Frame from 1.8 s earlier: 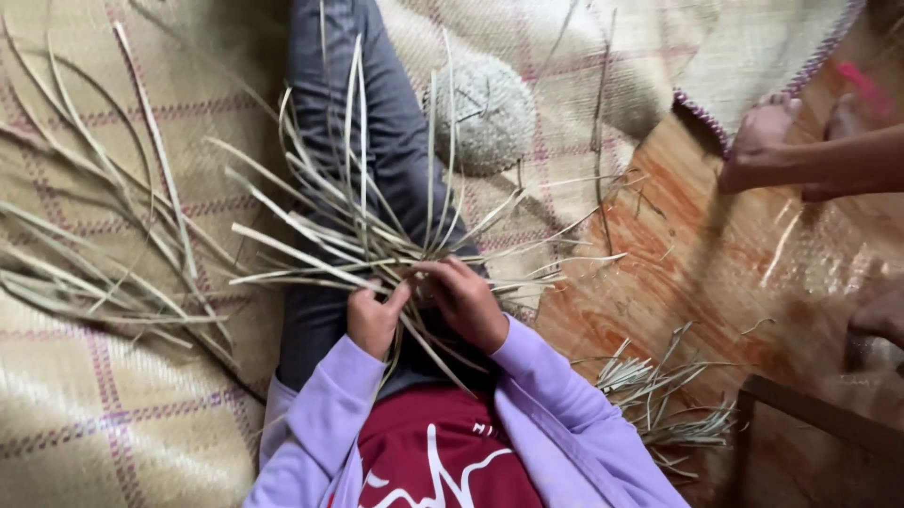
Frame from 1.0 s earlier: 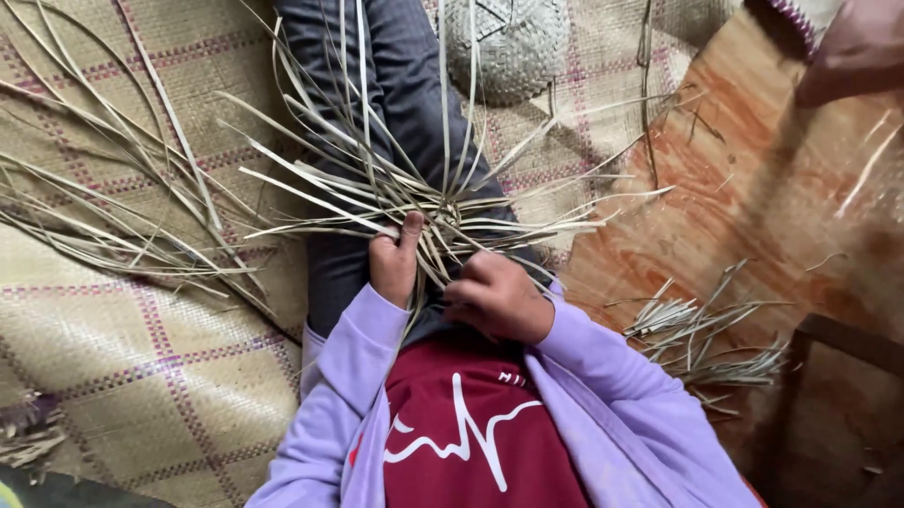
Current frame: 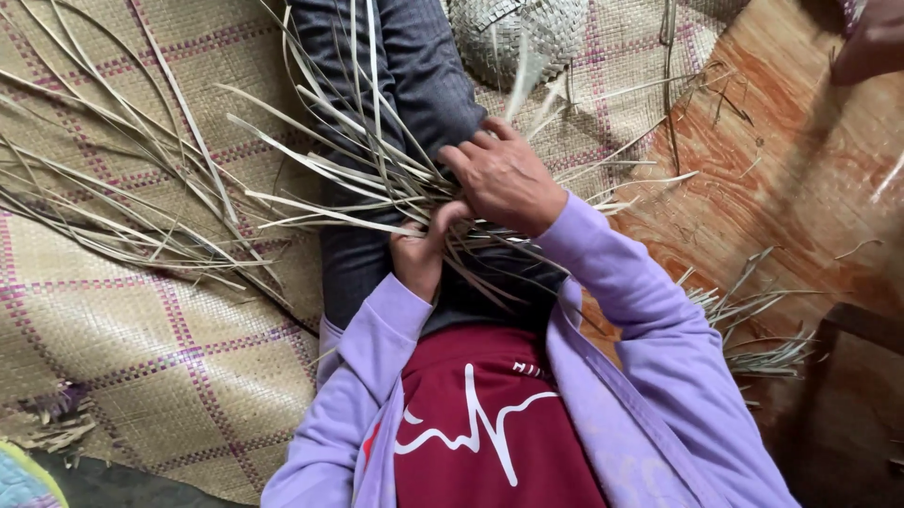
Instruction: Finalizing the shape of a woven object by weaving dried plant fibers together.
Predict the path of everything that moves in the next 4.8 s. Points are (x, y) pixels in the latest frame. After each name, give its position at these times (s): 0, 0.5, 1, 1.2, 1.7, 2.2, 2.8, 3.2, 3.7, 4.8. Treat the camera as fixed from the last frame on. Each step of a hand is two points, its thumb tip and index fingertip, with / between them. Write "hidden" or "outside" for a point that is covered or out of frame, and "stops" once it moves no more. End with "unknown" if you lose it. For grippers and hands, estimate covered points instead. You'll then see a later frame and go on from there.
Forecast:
unfinished weaving with long loose fibers: (441, 198) (435, 226) (409, 198) (360, 148) (457, 217) (469, 228) (476, 218) stops
left hand: (452, 208)/(455, 218) (442, 223)/(429, 226) (419, 182)/(392, 184) (340, 139)/(320, 153) (450, 209)/(435, 219) (469, 221)/(448, 221) (471, 221)/(462, 218) stops
right hand: (437, 237)/(450, 155) (447, 284)/(449, 195) (433, 227)/(425, 173) (411, 140)/(381, 93) (530, 225)/(507, 187) (517, 60)/(518, 19) (514, 54)/(513, 15) (524, 68)/(507, 28) (531, 58)/(531, 32) (529, 47)/outside

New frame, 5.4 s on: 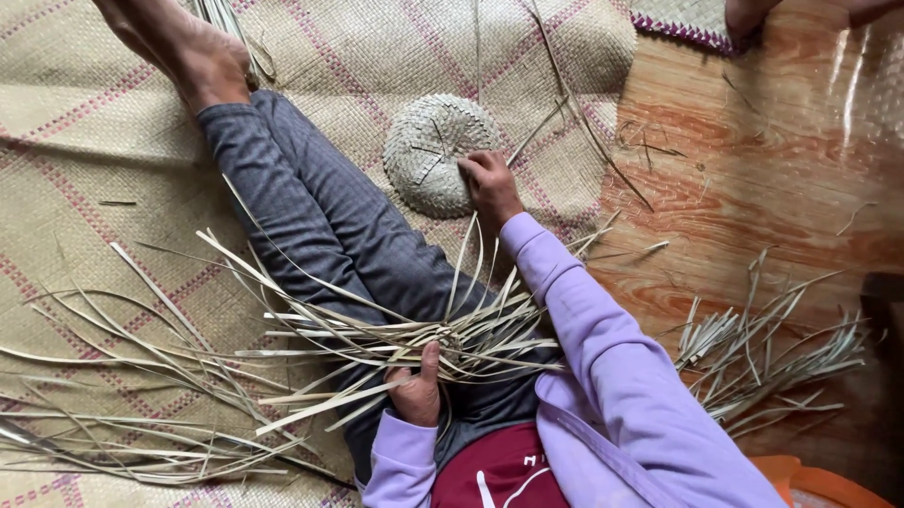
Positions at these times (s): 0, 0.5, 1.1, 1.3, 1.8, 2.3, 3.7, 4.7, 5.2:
right hand: (459, 167)/(457, 159) (455, 164)/(448, 154) (458, 162)/(458, 143) (465, 162)/(464, 134) (450, 173)/(440, 159) (447, 183)/(428, 168) (441, 203)/(422, 186) (481, 194)/(460, 173) (479, 196)/(449, 168)

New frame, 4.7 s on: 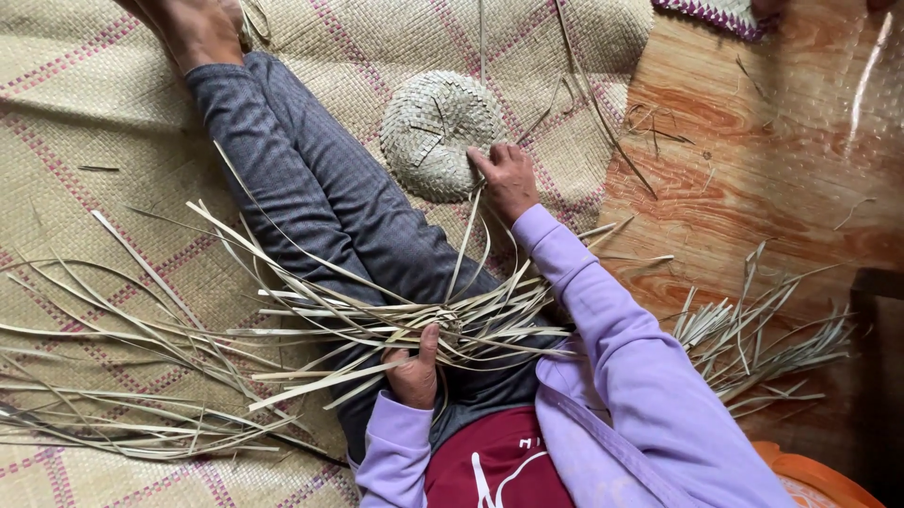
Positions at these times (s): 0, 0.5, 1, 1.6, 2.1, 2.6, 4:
right hand: (487, 173)/(467, 150) (486, 176)/(457, 145) (484, 173)/(455, 156) (482, 175)/(446, 155) (482, 176)/(443, 147) (562, 160)/(551, 145) (562, 333)/(563, 335)

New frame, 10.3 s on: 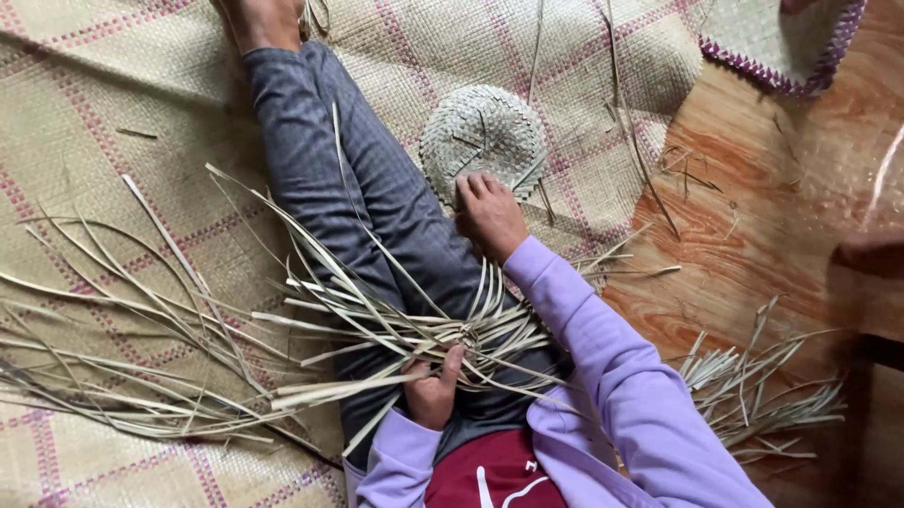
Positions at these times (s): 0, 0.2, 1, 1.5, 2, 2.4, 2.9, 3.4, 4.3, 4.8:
round woven straw piece: (483, 145) (483, 145) (483, 145) (469, 155) (469, 156) (467, 152) (470, 153) (496, 167) stops
right hand: (458, 221)/(460, 172) (441, 208)/(459, 155) (445, 214)/(454, 174) (480, 217)/(480, 204) (451, 212)/(442, 180) (456, 213)/(448, 174) (454, 209)/(442, 176) (491, 220)/(507, 178) (528, 171)/(532, 155) (472, 209)/(465, 191)

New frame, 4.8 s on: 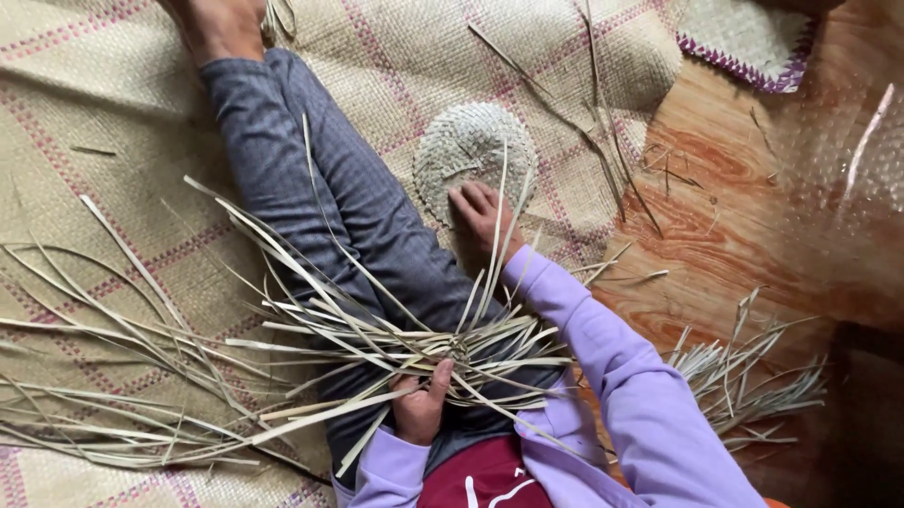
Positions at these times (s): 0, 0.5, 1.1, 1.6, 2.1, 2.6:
right hand: (456, 209)/(449, 192) (448, 190)/(457, 153) (436, 224)/(437, 180) (434, 224)/(436, 171) (461, 212)/(440, 189) (433, 203)/(439, 165)

